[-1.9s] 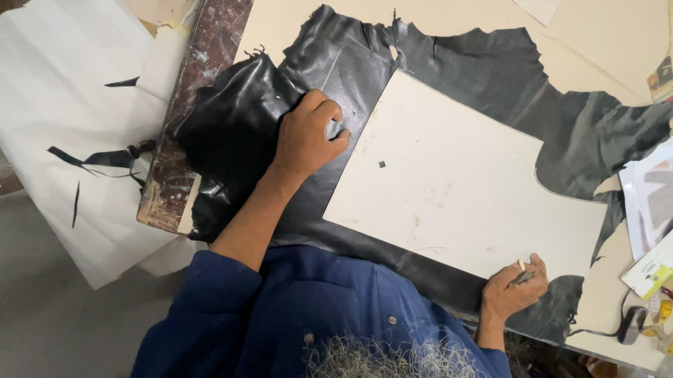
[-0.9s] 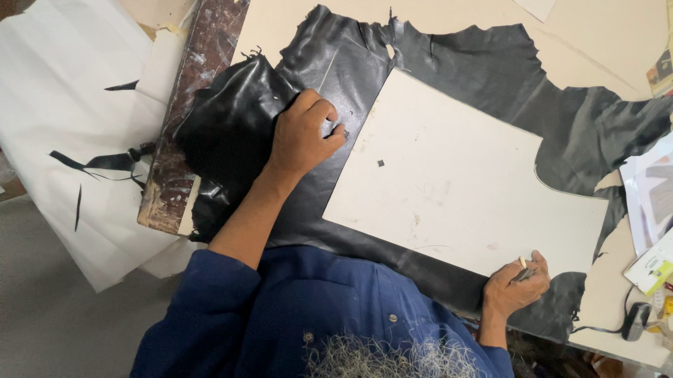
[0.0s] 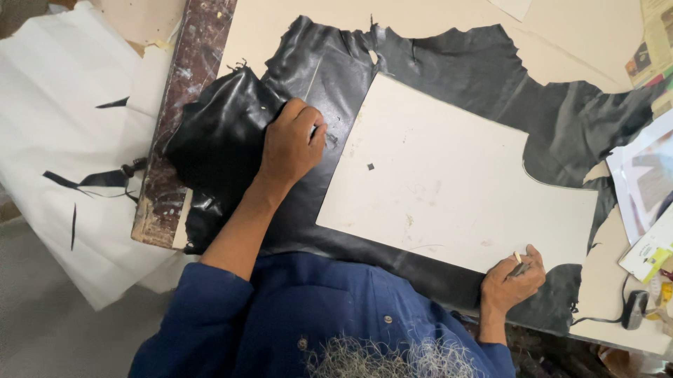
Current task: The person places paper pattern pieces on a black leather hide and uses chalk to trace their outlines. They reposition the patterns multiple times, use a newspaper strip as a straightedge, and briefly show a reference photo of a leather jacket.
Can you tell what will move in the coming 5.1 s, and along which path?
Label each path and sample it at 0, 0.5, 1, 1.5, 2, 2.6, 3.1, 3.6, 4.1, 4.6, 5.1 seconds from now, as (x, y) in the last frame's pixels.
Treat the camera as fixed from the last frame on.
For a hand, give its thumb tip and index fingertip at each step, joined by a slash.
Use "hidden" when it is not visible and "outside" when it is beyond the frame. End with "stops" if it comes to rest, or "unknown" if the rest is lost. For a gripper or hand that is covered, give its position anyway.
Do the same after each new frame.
small piece of tailor's chalk: (517, 256) (530, 259) (523, 244) (532, 247) (534, 252) (525, 245) (519, 239) (511, 233) (534, 242) (615, 200) hidden
large black leather hide: (396, 160) (444, 165) (459, 174) (489, 185) (463, 175) stops
left hand: (325, 126)/(317, 124) (313, 148)/(304, 144) (368, 147)/(385, 96) (332, 47)/outside (391, 170)/(404, 137) (372, 159)/(364, 135) (363, 155)/(359, 129) (342, 150)/(338, 116) (346, 163)/(339, 128) (351, 160)/(345, 125) (355, 164)/(346, 128)
right hand: (512, 259)/(521, 259) (525, 262)/(530, 260) (519, 248)/(529, 244) (528, 249)/(534, 249) (531, 250)/(538, 249) (519, 246)/(530, 244) (510, 241)/(523, 239) (507, 237)/(513, 234) (536, 246)/(536, 239) (612, 201)/(628, 198) (631, 216)/outside

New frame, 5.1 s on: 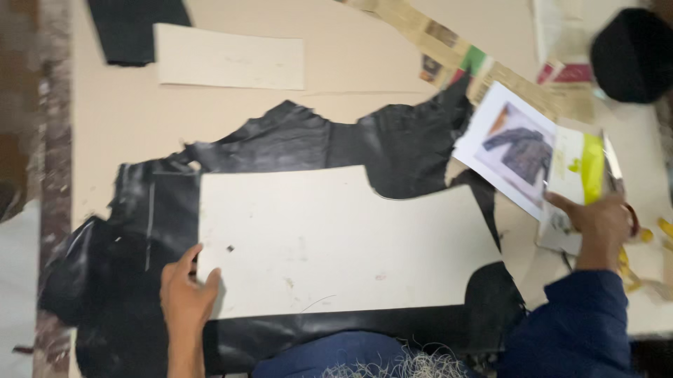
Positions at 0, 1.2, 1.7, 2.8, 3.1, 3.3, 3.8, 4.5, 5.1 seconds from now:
small rectangular cream paper pattern: (230, 59) (195, 73) (201, 262) (158, 244) (172, 240) (180, 237) stops
left hand: (217, 276)/(197, 251) (171, 276)/(152, 251) (147, 284)/(140, 263) (161, 292)/(164, 271) (217, 246)/(206, 212) (222, 246)/(211, 210) (221, 245)/(211, 210) (222, 246)/(210, 210) (229, 254)/(209, 222)
right hand: (548, 200)/(626, 188) (264, 99)/(274, 68) (241, 302)/(251, 310) (226, 288)/(235, 298) (217, 290)/(227, 301) (217, 290)/(226, 300) (216, 291)/(227, 299) (215, 291)/(227, 300) (229, 228)/(229, 217)

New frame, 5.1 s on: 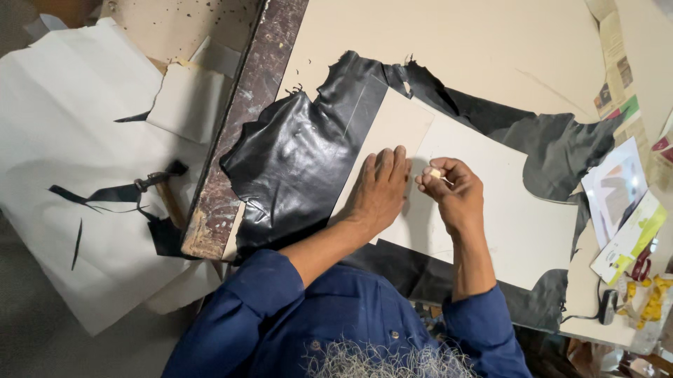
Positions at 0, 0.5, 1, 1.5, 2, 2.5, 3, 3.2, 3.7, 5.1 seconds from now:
large white paper pattern with curved cutouts: (468, 200) (468, 200) (468, 200) (468, 200) (489, 212) (504, 227) (504, 215) stops
small rectangular cream paper pattern: (385, 163) (375, 171) (385, 164) (391, 171) (393, 193) (405, 202) (398, 190) (393, 193) (404, 198) (404, 203)
small piece of tailor's chalk: (435, 173) (386, 94) (418, 153) (450, 211) (460, 230) hidden hidden hidden hidden hidden
left hand: (401, 195)/(402, 157) (414, 214)/(402, 163) (424, 217)/(412, 164) (406, 195)/(407, 156) (400, 227)/(405, 180) (378, 199)/(382, 158) (364, 178)/(375, 145) (358, 181)/(362, 147) (356, 190)/(365, 163) (373, 221)/(390, 189)
right hand: (429, 177)/(431, 166) (388, 94)/(391, 97) (360, 163)/(372, 158) (452, 212)/(455, 204) (462, 233)/(465, 228) (441, 239)/(435, 237) (382, 207)/(424, 196) (370, 217)/(411, 197) (377, 226)/(417, 208) (409, 217)/(424, 209)

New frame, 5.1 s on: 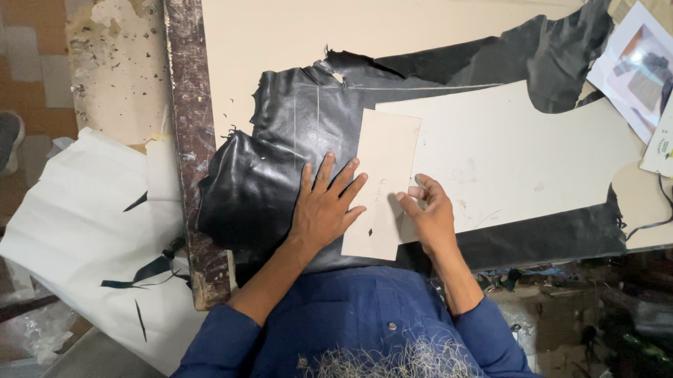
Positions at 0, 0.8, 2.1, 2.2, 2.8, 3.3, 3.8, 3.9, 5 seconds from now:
small rectangular cream paper pattern: (381, 185) (400, 171) (398, 171) (397, 171) (397, 169) (402, 167) (398, 167) (397, 168) (392, 175)
large black leather hide: (421, 168) (421, 168) (421, 168) (421, 168) (410, 157) (410, 157) (402, 162) stops
left hand: (364, 211)/(365, 175) (370, 227)/(374, 197) (332, 189)/(329, 157) (341, 183)/(330, 149) (318, 137)/(302, 94) (326, 165)/(300, 99) (324, 161)/(299, 99) (323, 157)/(300, 99) (313, 162)/(293, 127)
right hand: (399, 193)/(414, 176) (420, 158)/(421, 159) (419, 168)/(425, 161) (419, 168)/(424, 163) (421, 169)/(423, 166) (422, 168)/(424, 165) (419, 168)/(421, 165) (419, 170)/(422, 167) (415, 177)/(416, 171)

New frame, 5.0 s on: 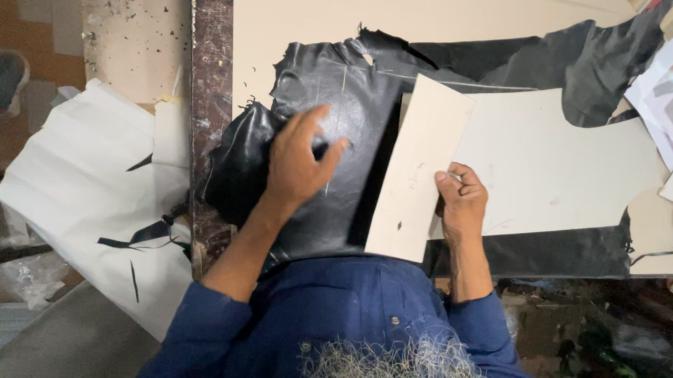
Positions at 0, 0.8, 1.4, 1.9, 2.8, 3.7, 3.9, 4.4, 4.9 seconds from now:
large white paper pattern with curved cutouts: (524, 166) (524, 166) (524, 166) (524, 166) (524, 166) (524, 166) (518, 170) (539, 177) (540, 176)
small rectangular cream paper pattern: (420, 170) (217, 128) (352, 165) (336, 154) (334, 154) (357, 158) stops
small piece of tailor's chalk: (452, 175) hidden hidden hidden hidden hidden hidden hidden (419, 144)
left hand: (339, 143)/(324, 103) (216, 160)/(198, 141) (340, 175)/(335, 137) (324, 163)/(314, 122) (346, 170)/(350, 112) (367, 174)/(373, 118) stops
right hand: (439, 174)/(440, 169) (416, 199)/(421, 187) (366, 224)/(379, 193) (357, 216)/(365, 189) (357, 224)/(368, 196) (385, 213)/(395, 192) (387, 210)/(392, 189) (415, 212)/(416, 194) (418, 150)/(418, 139)

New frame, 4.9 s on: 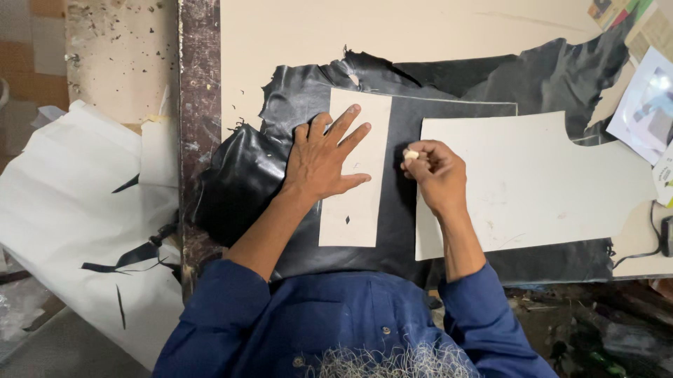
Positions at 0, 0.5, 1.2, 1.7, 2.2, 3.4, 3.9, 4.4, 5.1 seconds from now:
small piece of tailor's chalk: (411, 154) (400, 104) (385, 164) (402, 182) (399, 170) (409, 148) (411, 144) (398, 110) (385, 153)
right hand: (411, 160)/(410, 150) (400, 105)/(403, 103) (386, 167)/(389, 162) (400, 185)/(402, 180) (400, 174)/(402, 168) (410, 151)/(413, 145) (412, 149)/(414, 142) (399, 113)/(401, 108) (390, 154)/(390, 150)

